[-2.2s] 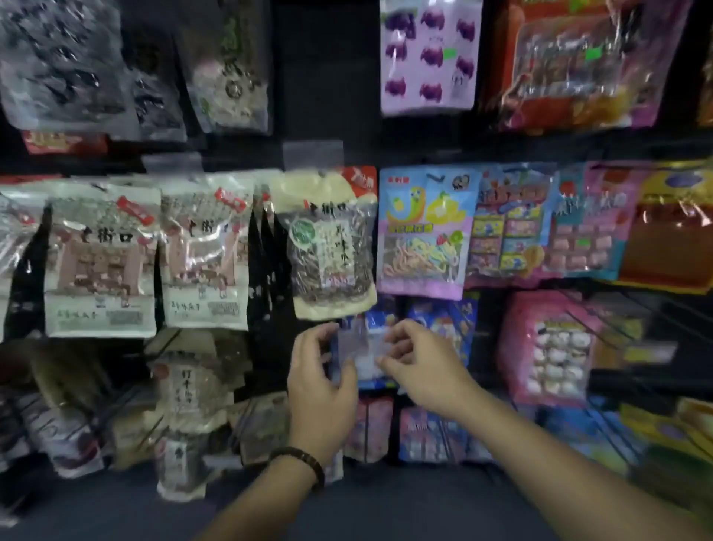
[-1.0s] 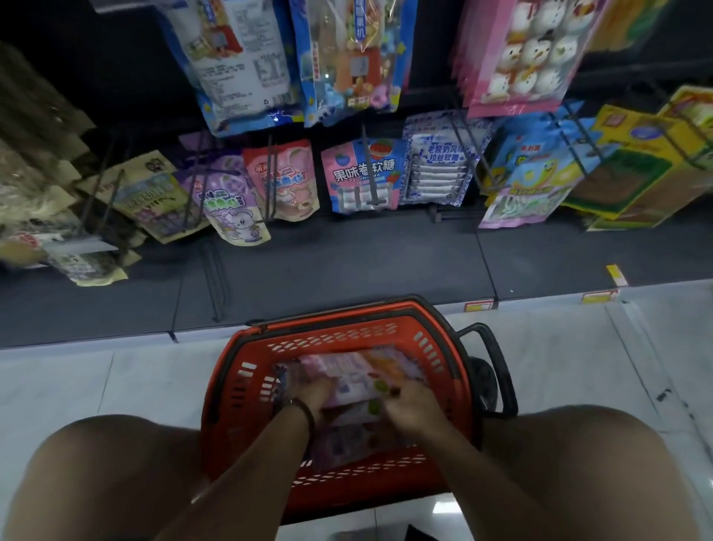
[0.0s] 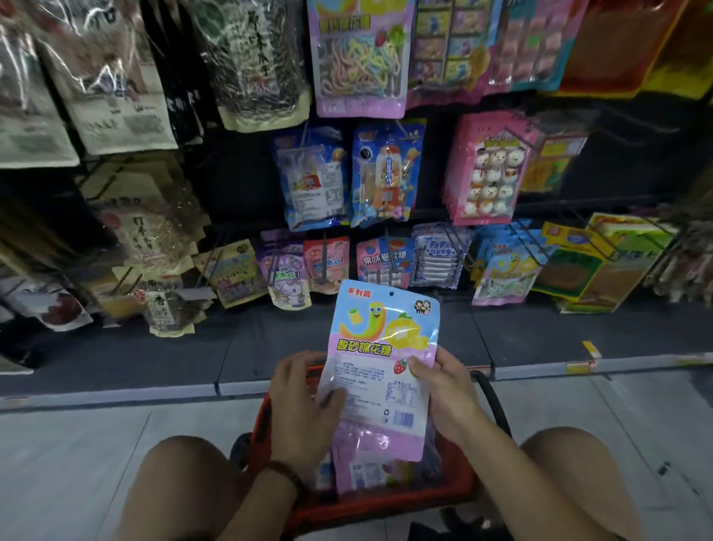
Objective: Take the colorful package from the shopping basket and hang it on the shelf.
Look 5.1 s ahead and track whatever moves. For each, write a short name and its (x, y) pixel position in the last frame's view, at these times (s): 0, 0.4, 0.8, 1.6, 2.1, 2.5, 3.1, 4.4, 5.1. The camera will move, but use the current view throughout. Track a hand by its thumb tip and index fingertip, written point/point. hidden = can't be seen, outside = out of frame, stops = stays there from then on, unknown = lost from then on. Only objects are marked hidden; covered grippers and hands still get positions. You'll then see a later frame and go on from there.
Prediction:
blue and pink marshmallow rope package: (382, 369) (368, 292) (380, 286) (376, 95) (376, 78) (373, 59) (363, 48) stops
blue and pink marshmallow rope package with green sticker: (384, 471) (384, 471) (384, 471) hidden hidden hidden hidden (382, 411) (378, 414)
left hand: (339, 389)/(327, 359) (394, 330)/(376, 302) (339, 247)/(349, 241) (333, 6)/outside outside outside/(334, 6) (362, 101)/(343, 92) (362, 428)/(342, 420) (398, 444)/(386, 431)
right hand: (410, 364)/(406, 355) (372, 334)/(372, 308) (411, 222)/(422, 208) outside outside outside (399, 95)/(410, 84) (398, 426)/(400, 432) (403, 408)/(400, 427)

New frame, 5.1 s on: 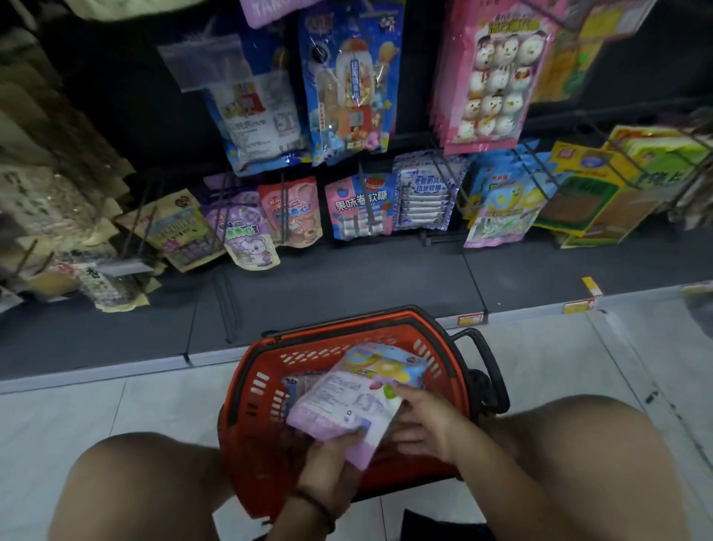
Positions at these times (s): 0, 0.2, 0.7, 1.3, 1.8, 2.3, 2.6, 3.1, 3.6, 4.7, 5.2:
blue and pink marshmallow rope package with green sticker: (356, 402) (368, 386) (372, 350) (365, 318) (358, 220) outside outside outside outside stops
blue and pink marshmallow rope package: (365, 435) (365, 435) (365, 435) (365, 435) (365, 435) (365, 435) (365, 435) (365, 435) (365, 435) (366, 407) (367, 398)
left hand: (381, 432)/(369, 409) (394, 454)/(379, 419) (319, 415)/(291, 389) (314, 306)/(325, 301) (239, 82)/(263, 98) outside outside outside (302, 158)/(284, 129) (351, 418)/(345, 412) (336, 415)/(342, 402)
right hand: (387, 386)/(385, 404) (396, 384)/(392, 383) (402, 371)/(396, 363) (386, 288)/(421, 259) (405, 61)/(387, 60) outside outside outside (374, 152)/(382, 149) (379, 422)/(378, 419) (383, 409)/(391, 425)

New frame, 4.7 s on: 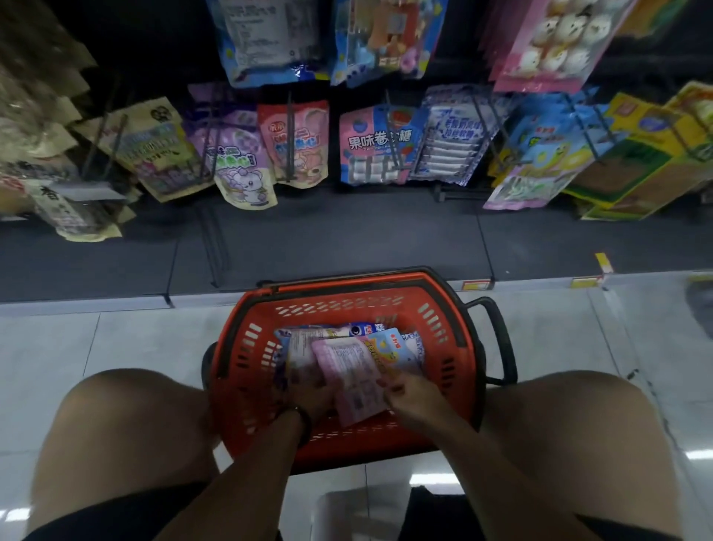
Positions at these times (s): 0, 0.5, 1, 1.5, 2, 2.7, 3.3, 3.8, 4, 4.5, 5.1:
blue and pink marshmallow rope package: (365, 371) (371, 369) (399, 378) (369, 409) (366, 391) (479, 104) hidden hidden hidden hidden hidden
left hand: (348, 380)/(340, 371) (336, 380)/(344, 368) (343, 406)/(333, 377) (387, 432)/(362, 379) (329, 360)/(342, 353) (330, 18)/outside unknown
right hand: (381, 390)/(379, 386) (388, 379)/(393, 394) (425, 367)/(424, 346) (385, 384)/(386, 384) (408, 319)/(418, 302) outside unknown

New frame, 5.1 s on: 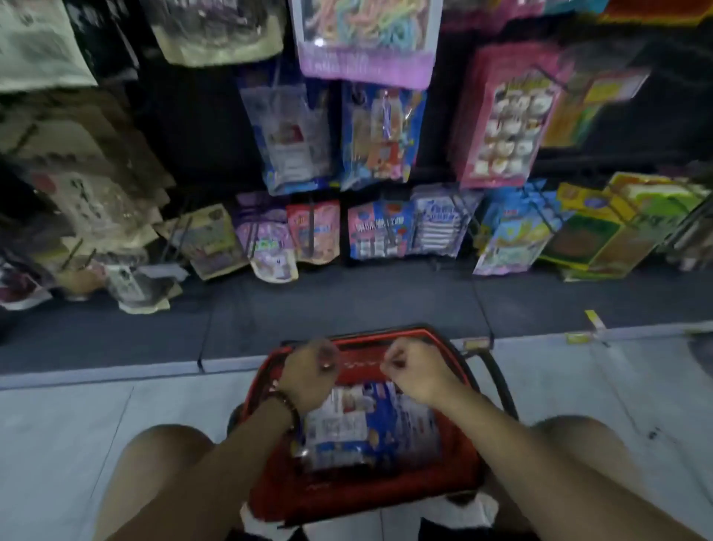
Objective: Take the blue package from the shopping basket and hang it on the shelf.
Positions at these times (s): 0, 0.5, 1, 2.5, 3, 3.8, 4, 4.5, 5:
blue gumball machine candy package: (351, 426) (345, 405) (362, 404) (359, 362) (382, 369) (410, 187) (411, 165) stops
left hand: (334, 367)/(333, 357) (328, 426)/(315, 424) (349, 416)/(341, 427) (397, 395)/(366, 365) (354, 345)/(358, 335) (381, 167)/(382, 166) (384, 137)/(381, 141) (380, 139)/(386, 142) (378, 138)/(384, 146)
right hand: (380, 368)/(387, 369) (387, 429)/(394, 438) (380, 441)/(378, 427) (372, 413)/(368, 388) (416, 319)/(411, 319) (451, 146)/(439, 157) (450, 126)/(439, 138) (450, 116)/(444, 139) (445, 113)/(439, 140)

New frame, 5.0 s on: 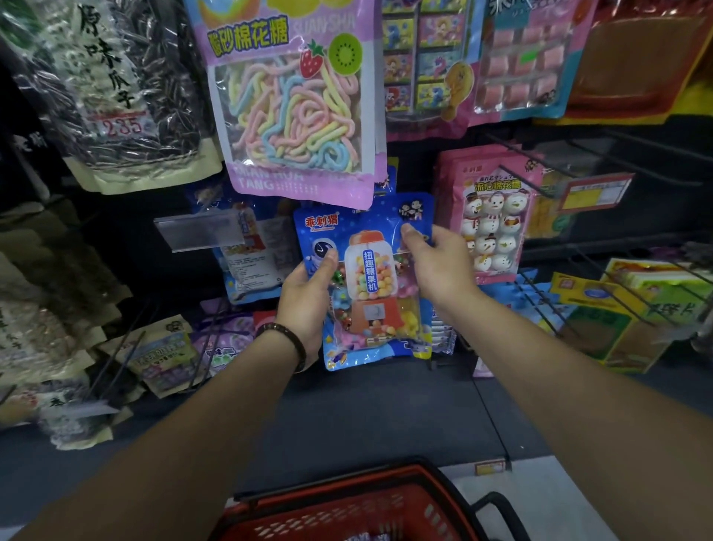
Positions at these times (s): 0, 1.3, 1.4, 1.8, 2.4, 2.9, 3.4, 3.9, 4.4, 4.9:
blue gumball machine candy package: (369, 281) (359, 254) stops
blue gumball machine candy package: hidden outside outside outside outside outside outside outside (367, 409) (372, 309)
left hand: (334, 252)/(344, 259) outside outside outside outside outside outside outside/(314, 526) (325, 392)/(326, 369) (335, 302)/(334, 289)
right hand: (407, 224)/(404, 251) outside outside outside outside outside outside (411, 497)/(397, 489) (429, 360)/(415, 363) (421, 268)/(416, 284)

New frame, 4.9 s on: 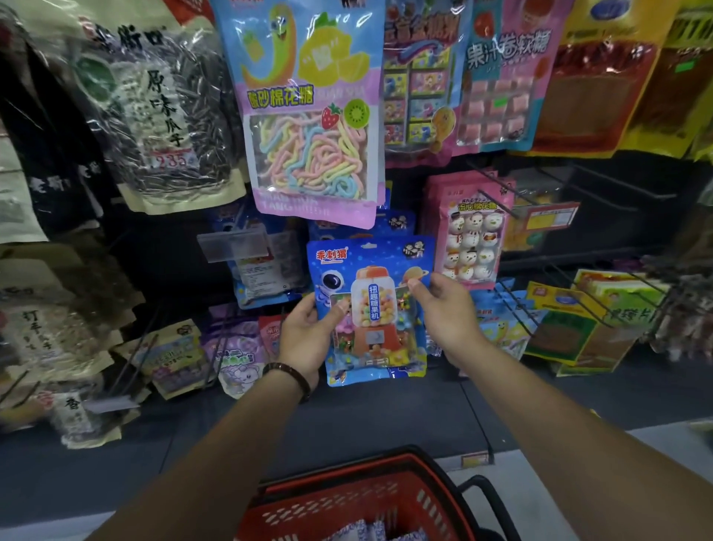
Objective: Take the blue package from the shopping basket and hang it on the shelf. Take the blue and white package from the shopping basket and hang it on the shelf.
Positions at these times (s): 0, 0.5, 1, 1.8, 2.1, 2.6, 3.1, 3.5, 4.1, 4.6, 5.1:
blue gumball machine candy package: (373, 310) (369, 292) (363, 275) stops
blue and white yogurt candy package: (348, 532) (348, 532) (348, 532) (348, 532) outside outside outside outside outside (433, 434) (456, 386)
left hand: (341, 305)/(339, 294) (343, 285)/(341, 278) (338, 275)/(330, 275) outside outside outside outside/(269, 529) outside/(274, 505) (349, 530)/(358, 494) (393, 420)/(382, 429) (432, 367)/(424, 394)
right hand: (413, 276)/(409, 289) (408, 257)/(406, 276) (397, 264)/(406, 266) outside outside outside (341, 533)/(333, 516) outside/(372, 517) (422, 466)/(442, 440) (472, 413)/(487, 427) (479, 370)/(479, 381)

